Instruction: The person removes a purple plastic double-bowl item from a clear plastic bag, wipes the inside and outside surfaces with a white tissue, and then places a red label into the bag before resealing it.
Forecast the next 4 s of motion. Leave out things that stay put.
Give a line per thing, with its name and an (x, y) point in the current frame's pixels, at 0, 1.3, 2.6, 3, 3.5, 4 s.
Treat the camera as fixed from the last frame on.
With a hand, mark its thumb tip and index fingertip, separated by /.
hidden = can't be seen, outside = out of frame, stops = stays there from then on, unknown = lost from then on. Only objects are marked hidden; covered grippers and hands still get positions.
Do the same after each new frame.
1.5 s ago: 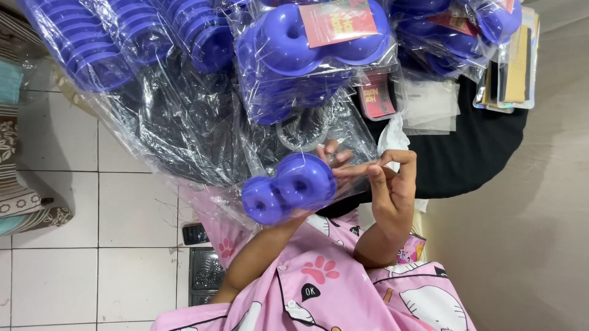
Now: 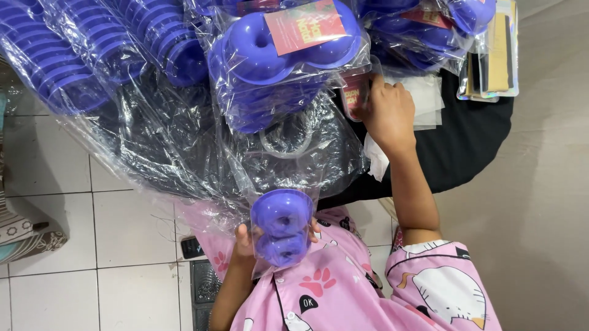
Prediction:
purple double-bowl mold: (282, 227) (287, 215) stops
small clear plastic bag: (283, 221) (287, 208) stops
red Hari Natal label: (355, 94) (362, 90) (363, 82) (359, 82) (356, 90) (388, 74)
left hand: (269, 256)/(318, 216) (272, 239)/(320, 209) (268, 224)/(315, 206) (265, 221)/(313, 205) (261, 220)/(308, 206) (253, 219)/(302, 207)
right hand: (358, 113)/(374, 87) (376, 76)/(377, 67) (360, 79)/(364, 68) (350, 87)/(358, 82) (363, 96)/(370, 97) (395, 74)/(389, 68)

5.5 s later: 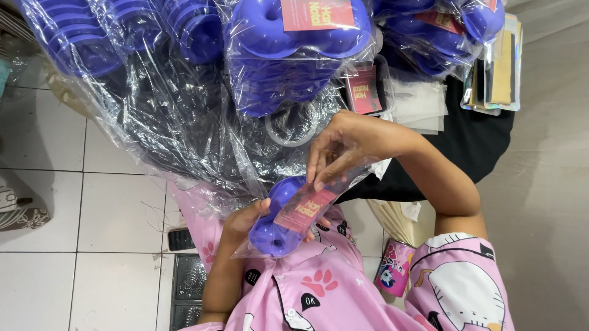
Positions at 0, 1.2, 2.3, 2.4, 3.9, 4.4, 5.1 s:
purple double-bowl mold: (283, 217) (291, 216) (321, 157) (324, 163) (329, 181) (327, 173) (330, 73)
small clear plastic bag: (296, 206) (297, 206) (323, 156) (326, 159) (333, 184) (332, 174) (330, 71)
red Hari Natal label: (305, 208) (291, 231) hidden hidden hidden hidden (348, 71)
left hand: (273, 207)/(306, 217) (271, 213)/(313, 194) (302, 149)/(291, 118) (305, 155)/(285, 124) (333, 207)/(312, 192) (305, 179)/(316, 167) (265, 184)/(240, 133)
right hand: (315, 194)/(309, 185) (330, 156)/(317, 170) (369, 152)/(389, 151) (371, 160)/(397, 168) (350, 201)/(362, 181) (347, 177)/(340, 166) (372, 95)/(360, 95)

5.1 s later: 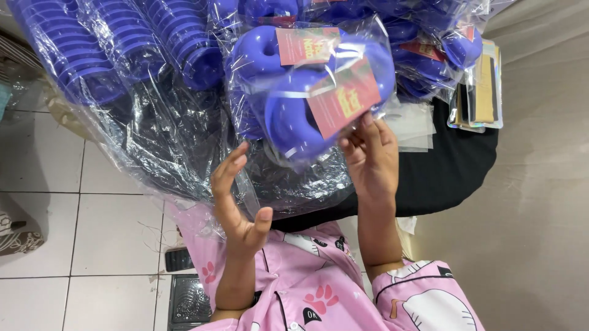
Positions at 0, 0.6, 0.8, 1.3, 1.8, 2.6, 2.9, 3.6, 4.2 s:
purple double-bowl mold: (327, 99) (306, 35) stops
small clear plastic bag: (327, 97) (306, 37) stops
red Hari Natal label: (343, 97) (306, 21) stops
purple double-bowl mold: hidden hidden hidden hidden hidden (197, 63) (197, 63) (204, 67) (200, 78)
long clear plastic bag: (204, 120) (204, 120) (204, 120) (211, 122) (207, 131) (205, 133) (202, 134) (206, 137) (205, 138)
left hand: (269, 207)/(245, 159) (296, 203)/(280, 151) (300, 204)/(293, 164) (241, 230)/(256, 201) (242, 245)/(236, 242) (237, 229)/(245, 224) (214, 186)/(205, 158) (195, 88)/(181, 81) (185, 87)/(176, 84)
right hand: (367, 119)/(355, 118) (354, 125)/(349, 80) (345, 132)/(343, 84) (298, 231)/(288, 237) (241, 251)/(227, 229) (232, 243)/(223, 187) (240, 198)/(219, 194) (246, 210)/(218, 213) (246, 208)/(220, 214)

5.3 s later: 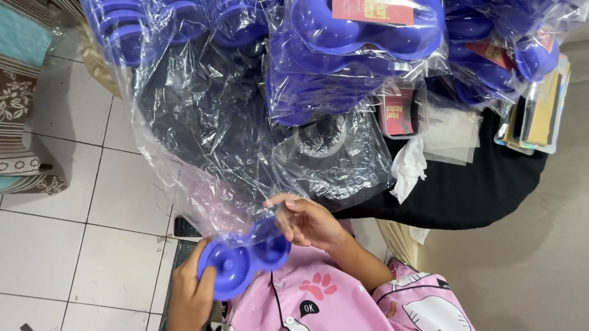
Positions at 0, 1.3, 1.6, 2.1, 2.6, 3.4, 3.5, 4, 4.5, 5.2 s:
purple double-bowl mold: (243, 258) (351, 151) (356, 153) (364, 157) (366, 156) (361, 164) stops
white tissue: (408, 168) (408, 168) (408, 167) (424, 157) (361, 147) (386, 151) (392, 159) (363, 163) (319, 170) (361, 162)
long clear plastic bag: (235, 120) (249, 91) stops
left hand: (208, 266)/(217, 243) (318, 183)/(293, 144) (329, 189)/(300, 144) (348, 191)/(329, 133) (352, 184)/(334, 135) (348, 190)/(332, 139) (348, 189)/(332, 139) (349, 189)/(329, 140) (332, 179)/(323, 143) (347, 189)/(330, 141)
right hand: (288, 204)/(267, 205) (470, 183)/(480, 160) (407, 183)/(415, 158) (427, 167)/(429, 154) (365, 160)/(361, 149) (394, 163)/(395, 151) (398, 172)/(399, 160) (361, 174)/(362, 166) (321, 186)/(314, 178) (370, 172)/(367, 164)

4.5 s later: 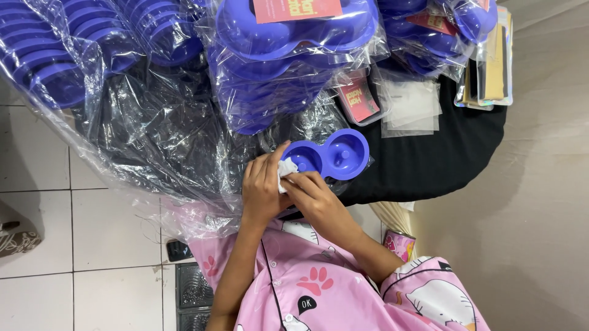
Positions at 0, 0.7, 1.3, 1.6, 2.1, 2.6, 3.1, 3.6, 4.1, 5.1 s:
white tissue: (286, 172) (328, 154) (348, 143) (350, 142) (352, 141) (332, 165) (334, 153) (347, 150) (335, 147) (347, 158)
left hand: (301, 178)/(283, 146) (317, 186)/(288, 143) stops
right hand: (289, 191)/(280, 184) (336, 164)/(330, 157) (353, 147)/(361, 149) (353, 160)/(351, 148) (358, 159)/(356, 150) (330, 175)/(332, 164) (337, 144)/(334, 144) (373, 159)/(359, 151) (332, 143)/(334, 143) (337, 163)/(341, 147)

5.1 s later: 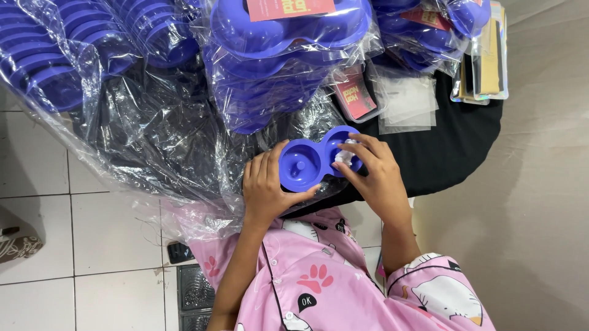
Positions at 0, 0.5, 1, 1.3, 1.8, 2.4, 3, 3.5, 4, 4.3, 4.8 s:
white tissue: (345, 155) (332, 156) (339, 141) (342, 142) (337, 140) (346, 163) (331, 148) (337, 144) (339, 166) (332, 148) (350, 149)
right hand: (335, 161)/(339, 144) (337, 180)/(327, 167) (356, 159)/(349, 149) (352, 159)/(350, 152) (335, 152)/(331, 143) (353, 168)/(353, 164) (327, 153)/(334, 150) (342, 147)/(345, 148) (337, 178)/(338, 177) (333, 157)/(329, 154) (355, 157)/(353, 156)

